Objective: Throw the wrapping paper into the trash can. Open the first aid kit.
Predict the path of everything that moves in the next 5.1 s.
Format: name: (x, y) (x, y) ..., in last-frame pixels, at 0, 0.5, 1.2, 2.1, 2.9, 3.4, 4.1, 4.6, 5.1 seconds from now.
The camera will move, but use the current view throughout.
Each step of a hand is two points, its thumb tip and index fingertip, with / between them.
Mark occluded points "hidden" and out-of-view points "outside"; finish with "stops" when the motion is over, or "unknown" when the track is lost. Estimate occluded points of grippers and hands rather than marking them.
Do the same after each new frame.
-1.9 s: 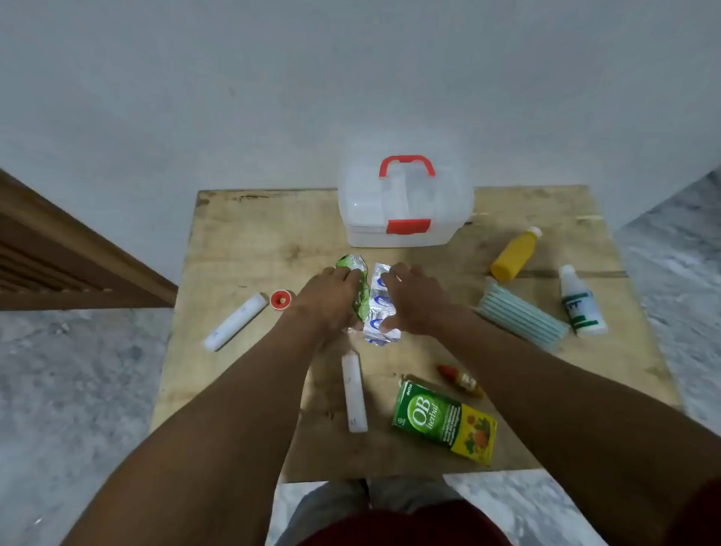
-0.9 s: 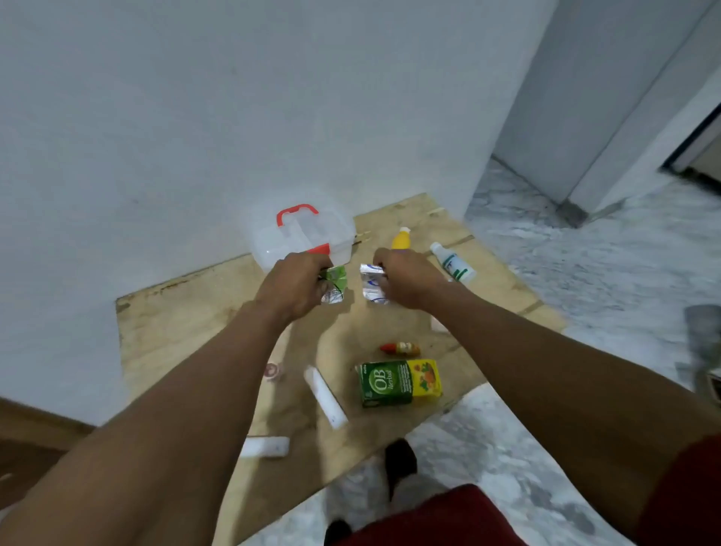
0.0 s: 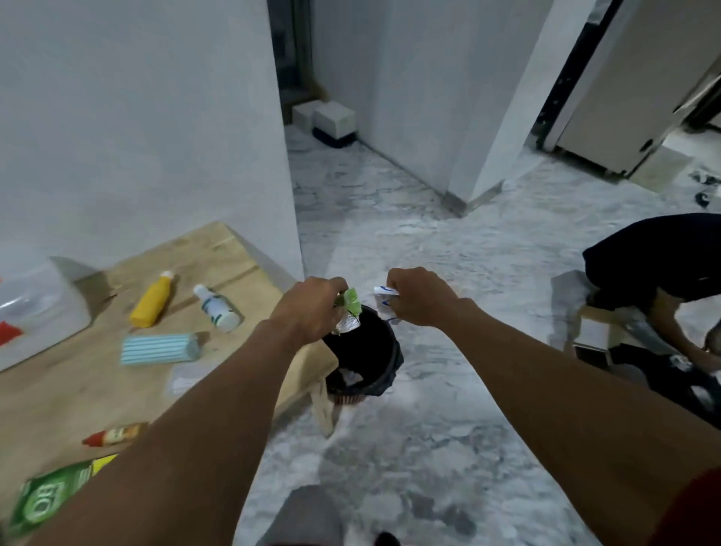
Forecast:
green and silver wrapper: (349, 308) (366, 282) (363, 340) hidden hidden hidden hidden hidden hidden
white and blue wrapper: (385, 302) (393, 281) (374, 324) hidden hidden hidden hidden hidden hidden
left hand: (340, 304)/(340, 292) (358, 280)/(360, 272) (353, 341)/(355, 340) (342, 269)/(332, 264) (271, 200)/(236, 200) (76, 393)/(15, 396) outside outside outside
right hand: (395, 300)/(397, 290) (402, 272)/(396, 266) (377, 318)/(373, 316) (358, 262)/(353, 256) (315, 165)/(297, 144) (161, 299)/(151, 267) outside/(2, 336) outside/(9, 344) outside

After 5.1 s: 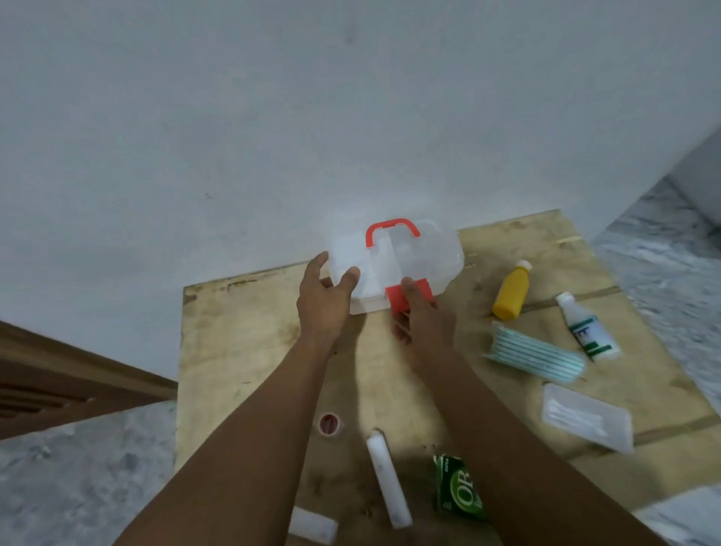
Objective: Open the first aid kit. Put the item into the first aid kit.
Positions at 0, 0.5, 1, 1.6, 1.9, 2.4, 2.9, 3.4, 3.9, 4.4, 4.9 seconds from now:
translucent first aid box with red handle and latch: (395, 266) (391, 265) (387, 264) (390, 266) (389, 268) (391, 269) (401, 287) stops
green and yellow OB Herbal box: (464, 490) (464, 490) (464, 490) (464, 490) (464, 490) (464, 490) (464, 490) (464, 490) (464, 490) (470, 481) (472, 405)
left hand: (358, 266)/(331, 252) (356, 269)/(328, 250) (396, 295)/(352, 268) (398, 315)/(345, 286) (406, 321)/(329, 271) (397, 308)/(349, 260) (406, 330)/(360, 273) (412, 335)/(349, 279) (411, 336)/(349, 286) (406, 329)/(331, 286) (405, 332)/(341, 290)
right hand: (406, 279)/(405, 291) (412, 279)/(428, 258) (420, 283)/(425, 272) (401, 151)/(402, 135) (405, 168)/(403, 136) (428, 189)/(405, 154) (433, 204)/(413, 145) (515, 292)/(508, 256) (493, 457)/(492, 419) (480, 517)/(477, 452) (473, 446)/(484, 380)

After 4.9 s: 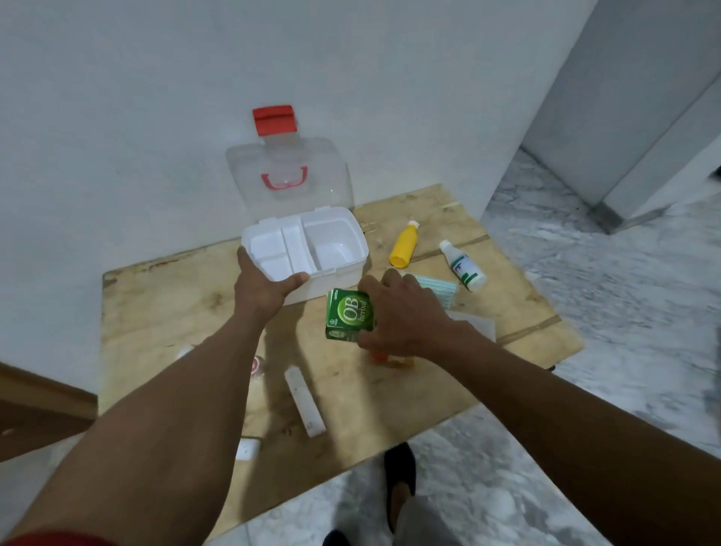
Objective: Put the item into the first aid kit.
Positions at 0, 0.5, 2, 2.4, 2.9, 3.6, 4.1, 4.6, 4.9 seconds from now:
green and yellow OB Herbal box: (358, 315) (338, 221) (312, 241) (317, 243) stops
pack of light blue face masks: (434, 289) (434, 289) (434, 289) (434, 289) (434, 289) (419, 282) (387, 212) (338, 257) (326, 267)
left hand: (306, 273)/(250, 248) (310, 266)/(260, 236) (307, 258)/(258, 233) (316, 265)/(269, 238) (312, 272)/(260, 245) (315, 270)/(254, 248) (316, 270)/(252, 245) (322, 265)/(268, 242) (319, 265)/(269, 243)
right hand: (354, 338)/(363, 292) (358, 228)/(355, 198) (307, 250)/(315, 242) (320, 233)/(323, 225) (406, 270)/(410, 255) (440, 292)/(446, 275) (413, 217)/(406, 197) (348, 253)/(340, 244) (325, 270)/(331, 257)

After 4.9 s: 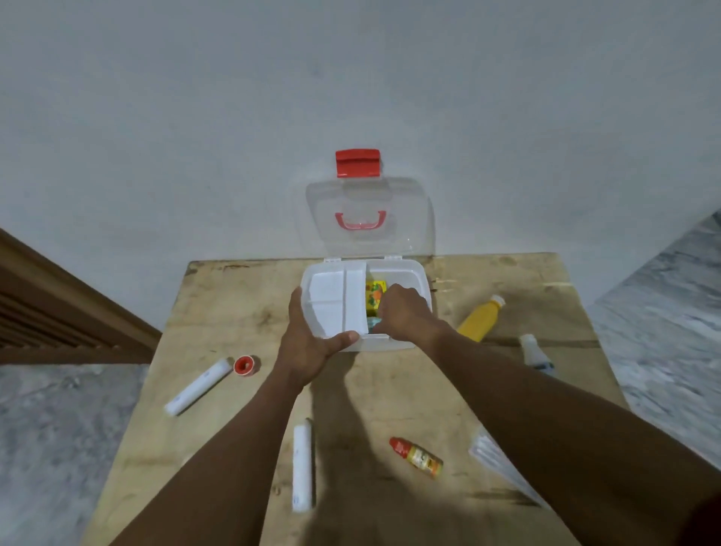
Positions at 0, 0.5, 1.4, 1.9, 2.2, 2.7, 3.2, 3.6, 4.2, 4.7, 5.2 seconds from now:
small clear plastic case: (501, 464) (501, 464) (496, 444) (493, 435) (461, 337) (392, 292) (378, 290) (376, 290) (374, 301) (372, 295) (372, 295)
yellow bottle with white cap: (481, 320) (481, 320) (481, 320) (481, 320) (481, 320) (481, 320) (481, 320) (481, 320) (481, 320) (476, 326) (470, 331)
left hand: (359, 332)/(319, 289) (356, 336)/(314, 287) (357, 335)/(308, 291) (354, 333)/(304, 289) (356, 337)/(307, 288) (357, 336)/(314, 287) (359, 330)/(319, 285) (358, 330)/(318, 285) (354, 333)/(312, 288) (354, 335)/(311, 287) (360, 333)/(321, 289)
right hand: (372, 328)/(385, 314) (385, 319)/(384, 306) (483, 463)/(501, 424) (502, 470)/(514, 434) (468, 370)/(485, 325) (416, 304)/(415, 279) (383, 300)/(387, 277) (364, 306)/(373, 271) (376, 304)/(382, 275) (449, 318)/(455, 299) (489, 310)/(503, 300)

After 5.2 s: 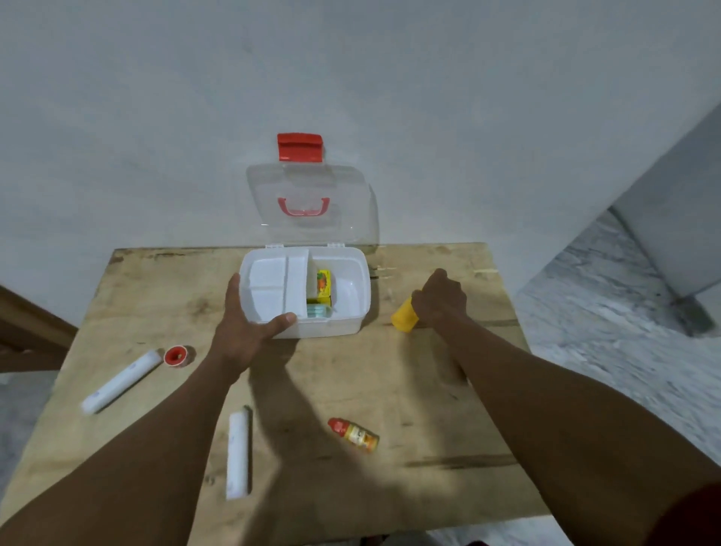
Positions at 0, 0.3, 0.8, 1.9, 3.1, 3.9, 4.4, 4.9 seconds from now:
yellow bottle with white cap: (408, 314) (404, 315) (410, 281) (350, 270) (350, 272) (349, 265) stops
white bottle with green label: (465, 345) (465, 345) (465, 345) (465, 345) (465, 345) (470, 355) (472, 362) (427, 318)
left hand: (298, 315)/(259, 274) (298, 313)/(259, 274) (299, 314)/(251, 273) (296, 308)/(257, 260) (297, 308)/(263, 259) (296, 314)/(258, 262) (297, 315)/(270, 265) (297, 315)/(264, 267)
right hand: (423, 292)/(436, 283) (414, 290)/(430, 281) (405, 269)/(426, 251) (341, 274)/(350, 249) (354, 276)/(353, 249) (443, 341)/(447, 319) (462, 336)/(456, 317) (420, 304)/(422, 273)

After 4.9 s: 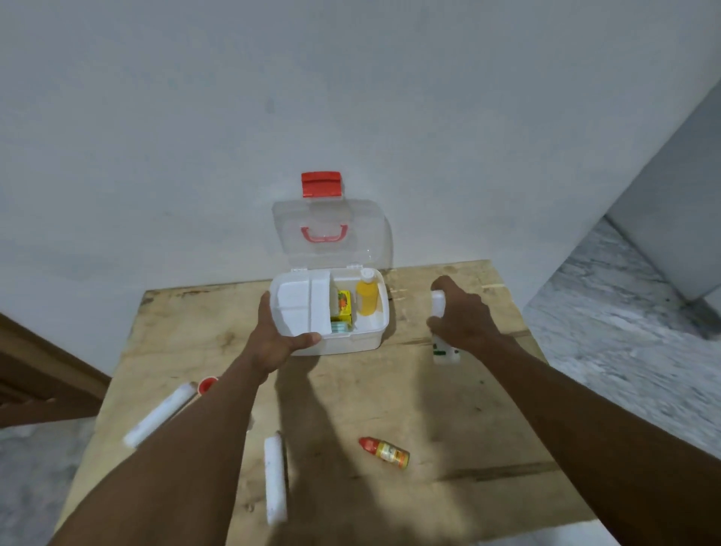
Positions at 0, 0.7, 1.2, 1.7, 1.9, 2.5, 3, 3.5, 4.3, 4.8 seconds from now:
white bottle with green label: (444, 331) (368, 302) stops
small orange bottle with red cap: (384, 451) (384, 451) (384, 451) (384, 451) (384, 451) (375, 446) (377, 376) (365, 298) (352, 319) (352, 320)
right hand: (435, 319)/(434, 290) (363, 305)/(374, 278) (379, 307)/(376, 296) (376, 309)/(374, 290) (379, 318)/(384, 293) (366, 445)/(363, 424) (366, 389)/(363, 360) (362, 303)/(362, 284) (352, 310)/(354, 309) (354, 309)/(358, 308)

